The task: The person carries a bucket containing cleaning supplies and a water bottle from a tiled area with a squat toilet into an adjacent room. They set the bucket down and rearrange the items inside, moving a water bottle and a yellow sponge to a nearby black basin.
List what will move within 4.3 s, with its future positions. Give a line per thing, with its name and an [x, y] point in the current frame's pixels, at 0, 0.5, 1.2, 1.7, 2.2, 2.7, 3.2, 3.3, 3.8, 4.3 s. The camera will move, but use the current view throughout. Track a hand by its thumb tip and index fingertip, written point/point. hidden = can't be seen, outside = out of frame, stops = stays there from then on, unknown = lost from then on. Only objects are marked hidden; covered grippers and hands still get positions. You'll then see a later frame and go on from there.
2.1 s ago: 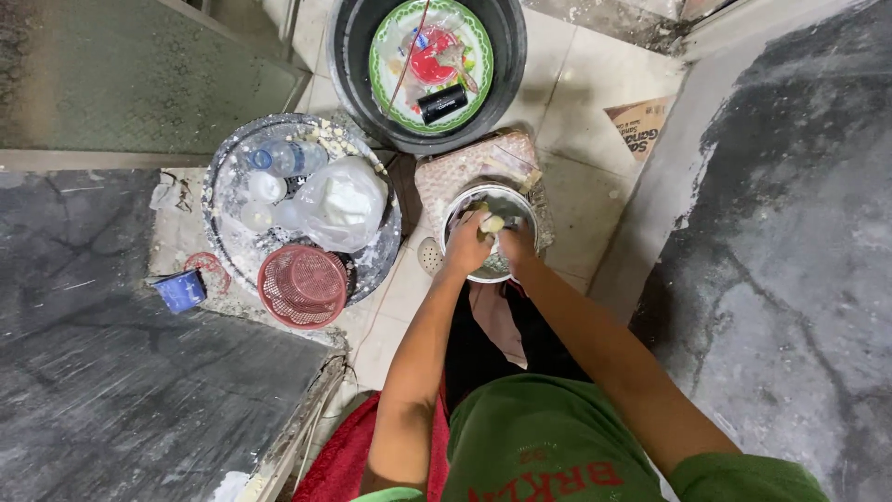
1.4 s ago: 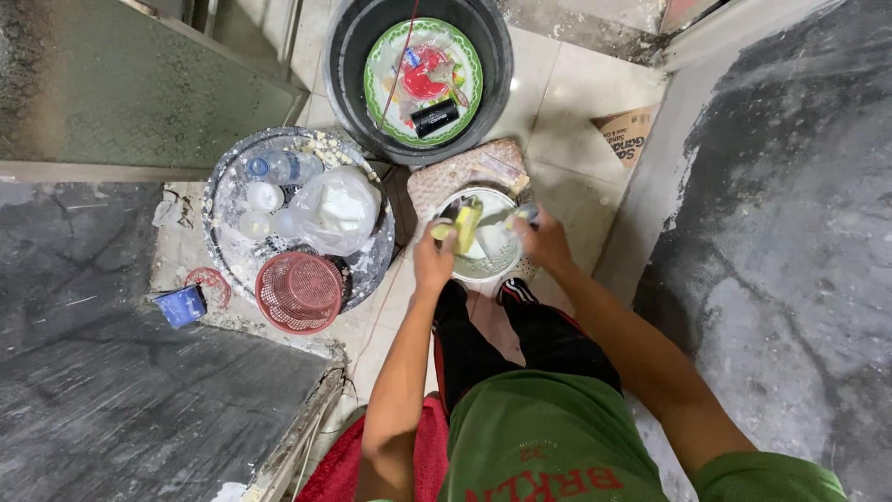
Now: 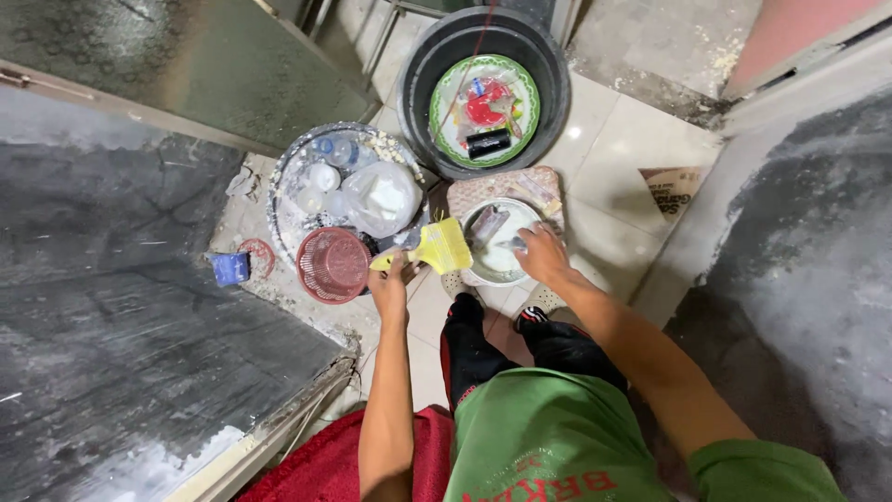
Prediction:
yellow wide brush: [432, 250] [353, 244] [269, 223] [277, 203] [283, 194] stops
left hand: [396, 253]/[399, 249] [311, 268]/[319, 259] [275, 268]/[273, 261] [295, 243]/[290, 234] [304, 234]/[296, 224] [301, 235]/[290, 226] [292, 252]/[284, 241] [295, 249]/[285, 238] [384, 226]/[384, 220] [473, 245]/[458, 224]
right hand: [515, 251]/[518, 235] [415, 242]/[418, 230] [299, 203]/[307, 192] [289, 191]/[307, 164] [292, 183]/[309, 164] [278, 182]/[291, 164] [333, 228]/[332, 225] [341, 229]/[338, 226] [428, 237]/[423, 232] [555, 240]/[556, 232]

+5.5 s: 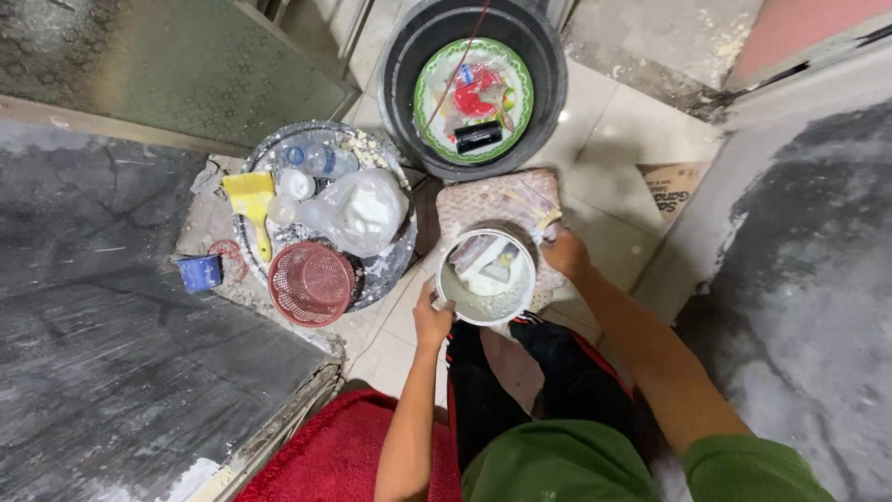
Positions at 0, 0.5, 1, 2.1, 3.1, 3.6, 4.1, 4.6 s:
white plastic bucket: [486, 276] [486, 277] [488, 276] [487, 271] [451, 277] [287, 307] [143, 262] [169, 249]
metal putty knife with gray-yellow handle: [502, 262] [502, 262] [502, 262] [502, 262] [462, 263] [279, 301] [134, 250] [161, 233]
flat pinkish rectangular scraper: [537, 206] [533, 197] [535, 197] [494, 271] [450, 293] [295, 329] [160, 276] [189, 264]
left hand: [451, 303]/[438, 279] [455, 303]/[441, 277] [455, 301]/[440, 277] [453, 294]/[444, 274] [407, 306]/[401, 291] [240, 355]/[240, 334] [129, 313]/[112, 297] [160, 290]/[145, 277]
right hand: [541, 242]/[547, 232] [525, 224]/[545, 191] [522, 225]/[545, 210] [500, 297]/[512, 259] [488, 269]/[506, 249] [330, 290]/[326, 267] [185, 232]/[182, 214] [198, 224]/[199, 211]

